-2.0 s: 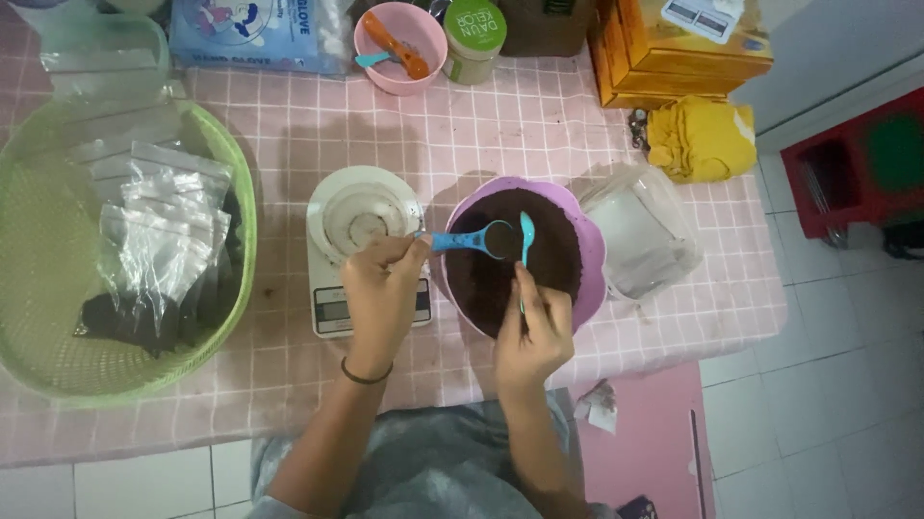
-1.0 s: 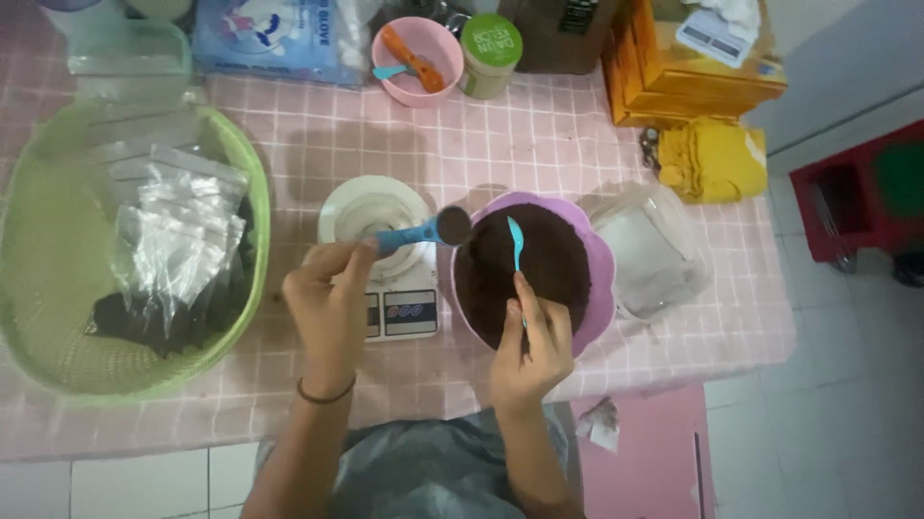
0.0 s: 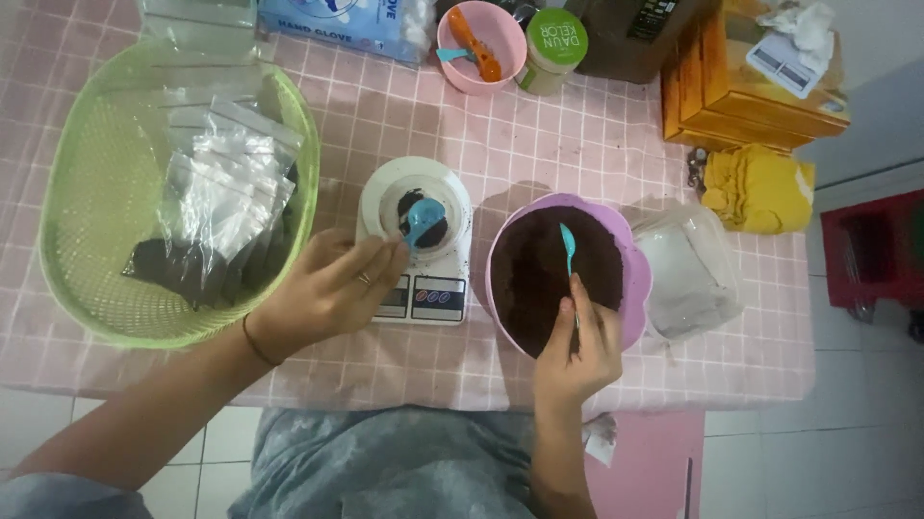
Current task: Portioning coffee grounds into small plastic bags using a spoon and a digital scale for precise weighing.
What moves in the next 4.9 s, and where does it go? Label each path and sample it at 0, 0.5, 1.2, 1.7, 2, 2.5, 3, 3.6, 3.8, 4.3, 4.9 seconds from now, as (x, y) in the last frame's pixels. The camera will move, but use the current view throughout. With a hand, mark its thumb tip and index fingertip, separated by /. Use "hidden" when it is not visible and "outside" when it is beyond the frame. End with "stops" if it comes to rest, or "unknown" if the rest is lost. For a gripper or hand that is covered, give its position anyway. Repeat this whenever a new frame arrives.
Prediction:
blue measuring scoop: (416, 229) (406, 228) (524, 253) (546, 244) (533, 238) (521, 239) (534, 244) stops
small turquoise spoon: (570, 261) (572, 292) (624, 299) (596, 274) (619, 285) (602, 295) (588, 284) (586, 278) (577, 276) (557, 269) (554, 274)
left hand: (391, 249)/(401, 253) (376, 249)/(378, 244) (480, 249)/(476, 251) (493, 237)/(502, 241) (478, 235)/(487, 234) (473, 235)/(475, 228) (484, 242)/(482, 233) (479, 238)/(478, 231) (476, 236)/(474, 231) (492, 235)/(495, 234) (486, 234)/(497, 240)
right hand: (574, 299)/(577, 281) (574, 293)/(570, 285) (640, 310)/(641, 296) (594, 306)/(606, 290) (614, 310)/(621, 296) (612, 308)/(611, 296) (588, 302)/(597, 289) (585, 308)/(591, 296) (579, 309)/(587, 297) (553, 305)/(555, 294) (549, 300)/(549, 290)

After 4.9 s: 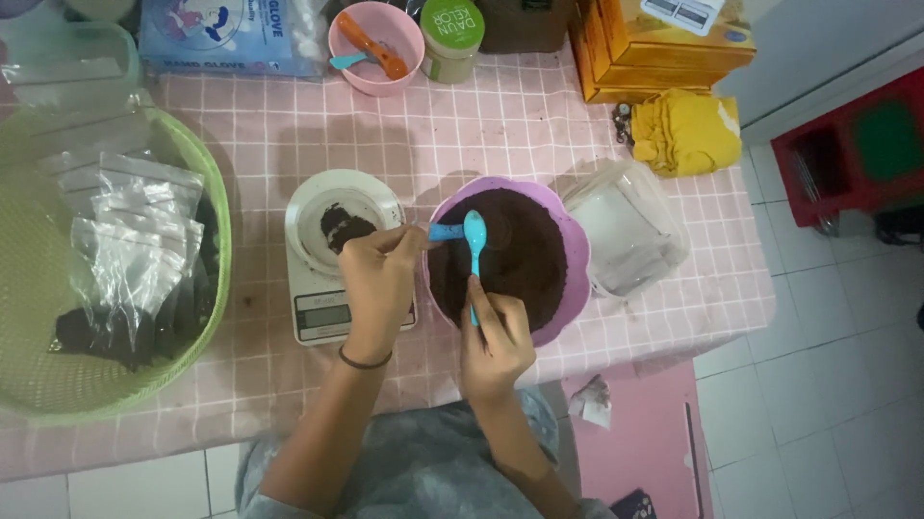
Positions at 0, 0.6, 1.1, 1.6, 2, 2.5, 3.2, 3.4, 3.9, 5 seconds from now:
blue measuring scoop: (456, 231) (450, 233) (435, 238) (389, 230) (311, 233) (300, 229) (306, 225) (359, 250) (452, 242) (442, 229)
small turquoise spoon: (475, 259) (498, 260) (459, 261) (508, 251) (490, 251) (499, 252) (497, 280) (504, 283) (540, 267) (520, 280)
left hand: (410, 233)/(422, 237) (394, 237)/(402, 235) (387, 240)/(393, 242) (336, 242)/(346, 250) (288, 249)/(289, 250) (281, 249)/(286, 251) (287, 250)/(286, 248) (325, 266)/(318, 261) (411, 246)/(413, 243) (391, 237)/(394, 231)
right hand: (477, 287)/(471, 277) (495, 287)/(494, 275) (470, 292)/(462, 286) (513, 281)/(511, 266) (498, 279)/(494, 265) (505, 280)/(504, 266) (501, 282)/(497, 276) (512, 287)/(507, 275) (551, 279)/(557, 263) (532, 287)/(529, 275)

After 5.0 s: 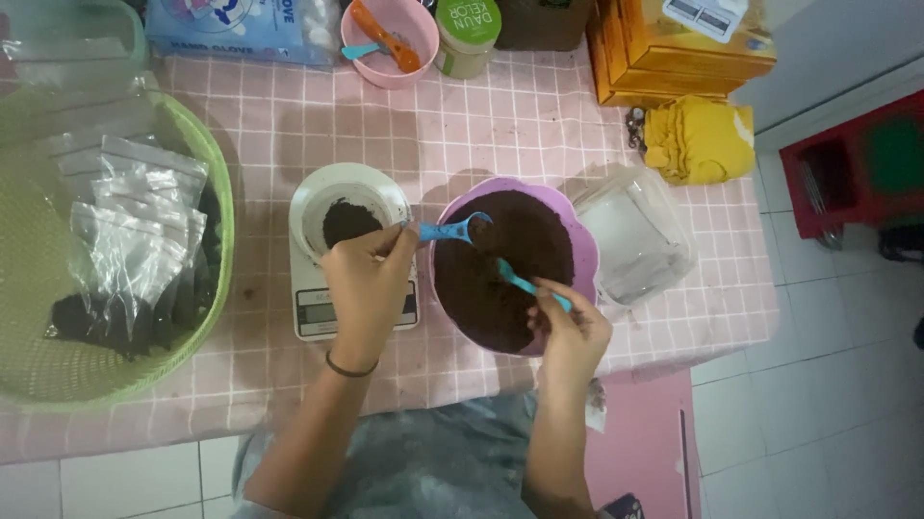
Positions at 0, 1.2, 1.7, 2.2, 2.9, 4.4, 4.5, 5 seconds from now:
blue measuring scoop: (452, 231) (457, 239) (460, 238) (416, 229) (315, 223) (440, 249) (458, 252) (478, 252)
small turquoise spoon: (528, 285) (487, 267) (507, 271) (507, 282) (498, 281) (558, 286) (572, 288) (542, 270)
left hand: (401, 236)/(404, 230) (408, 242)/(417, 240) (407, 240)/(416, 241) (358, 235)/(375, 249) (303, 246)/(302, 244) (398, 259)/(397, 254) (411, 259)/(411, 255) (438, 253)/(440, 247)
right hand: (540, 293)/(538, 281) (495, 302)/(495, 298) (502, 290)/(495, 299) (503, 309)/(506, 309) (509, 306)/(515, 293) (572, 294)/(571, 284) (583, 294)/(586, 286) (558, 299)/(557, 293)

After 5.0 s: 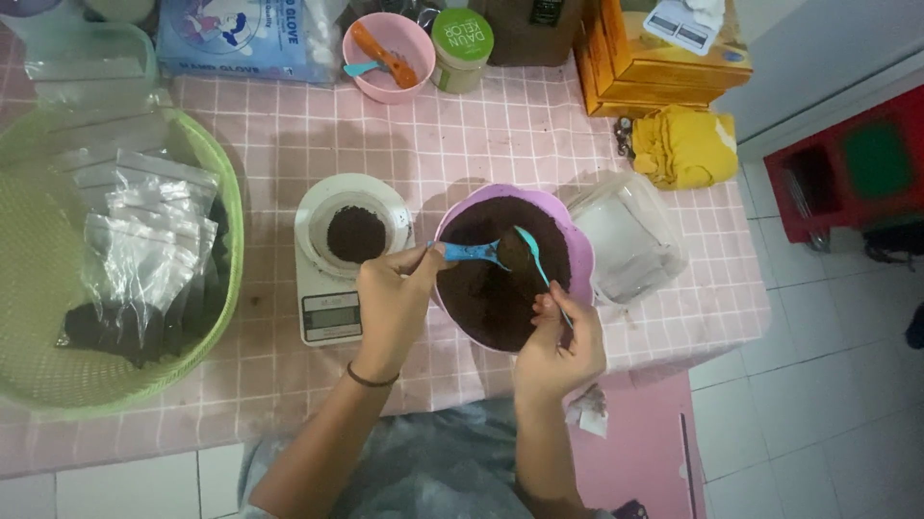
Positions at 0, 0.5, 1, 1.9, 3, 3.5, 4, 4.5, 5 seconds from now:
blue measuring scoop: (478, 252) (472, 243) (474, 241) (339, 232) (314, 226) (319, 227) (307, 225) stops
small turquoise spoon: (540, 268) (516, 271) (513, 270) (446, 258) (389, 238) (365, 239) (358, 244) (371, 238) (403, 239)
left hand: (440, 254)/(441, 249) (426, 252)/(427, 248) (425, 245)/(429, 241) (300, 252)/(289, 243) (282, 252)/(279, 241) (280, 251)/(275, 239) (272, 248)/(265, 237) (271, 252)/(266, 239) (265, 251)/(262, 238)
right hand: (555, 295)/(555, 289) (528, 297)/(525, 302) (509, 290)/(504, 302) (459, 273)/(453, 260) (406, 255)/(391, 245) (391, 264)/(370, 249) (387, 265)/(370, 257) (398, 263)/(381, 248) (430, 264)/(414, 242)

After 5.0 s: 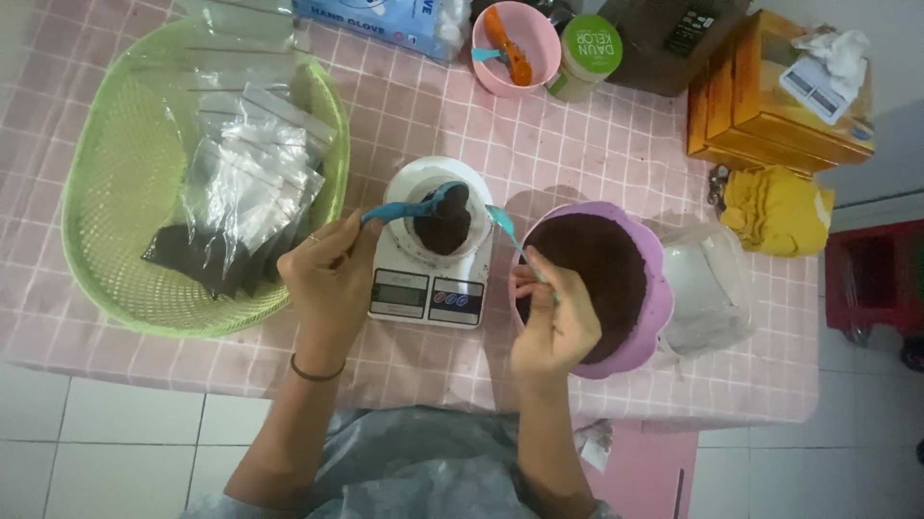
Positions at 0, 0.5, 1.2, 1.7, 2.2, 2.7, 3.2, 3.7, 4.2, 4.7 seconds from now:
blue measuring scoop: (417, 209) (416, 212) (414, 210) (411, 202) (418, 205) (422, 213) (434, 212) (547, 285) (564, 289) (568, 297)
small turquoise spoon: (520, 248) (525, 257) (476, 235) (505, 242) (543, 260) (558, 265) (572, 266) (554, 310) (560, 321) (560, 321)
left hand: (370, 221)/(373, 209) (363, 225)/(367, 214) (368, 219)/(370, 205) (364, 213)/(365, 201) (369, 216)/(368, 201) (374, 224)/(373, 211) (386, 223)/(386, 210) (519, 283)/(532, 292) (551, 330)/(554, 305) (549, 323)/(557, 311)
right hand: (545, 281)/(528, 254) (556, 286)/(540, 261) (495, 255)/(484, 247) (529, 272)/(517, 262) (560, 290)/(558, 274) (575, 295)/(573, 279) (585, 293)/(584, 278) (560, 338)/(550, 312) (698, 333)/(699, 300) (671, 330)/(667, 303)

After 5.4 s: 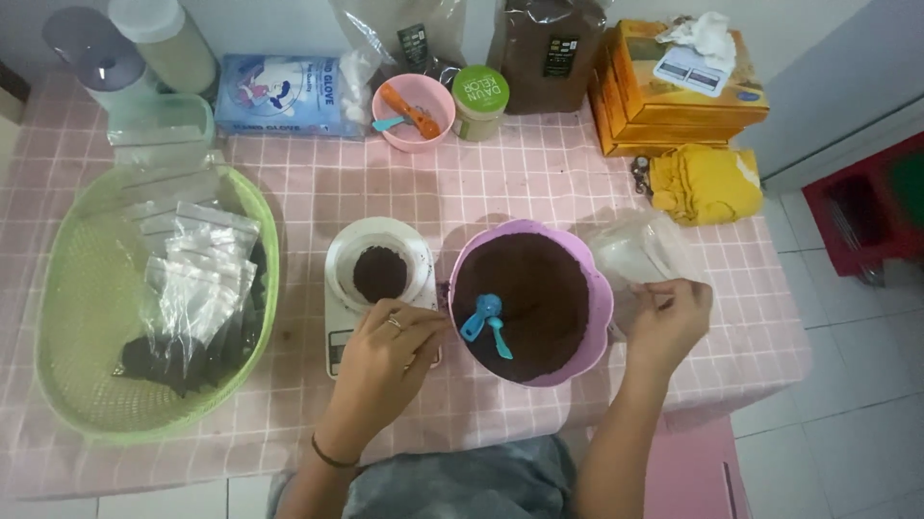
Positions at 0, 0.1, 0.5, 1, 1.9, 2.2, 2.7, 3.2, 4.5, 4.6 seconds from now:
small clear plastic bag: hidden hidden hidden (647, 273) (550, 313) (482, 326) (396, 326) (348, 335) (443, 336) (460, 327)
left hand: (438, 333)/(448, 323) (434, 329)/(447, 323) (427, 338)/(436, 329) (425, 341)/(434, 331) (460, 368)/(454, 303) (465, 391)/(462, 351) (401, 356)/(374, 347) (409, 374)/(392, 354) (351, 335)/(345, 359) (364, 337)/(347, 324)
right hand: (639, 287)/(647, 292) (641, 289)/(645, 297) (644, 289)/(638, 288) (624, 297)/(621, 292) (617, 328)/(621, 321) (548, 329)/(555, 333) (439, 357)/(464, 321) (424, 384)/(402, 357) (504, 335)/(523, 324) (514, 331)/(539, 319)

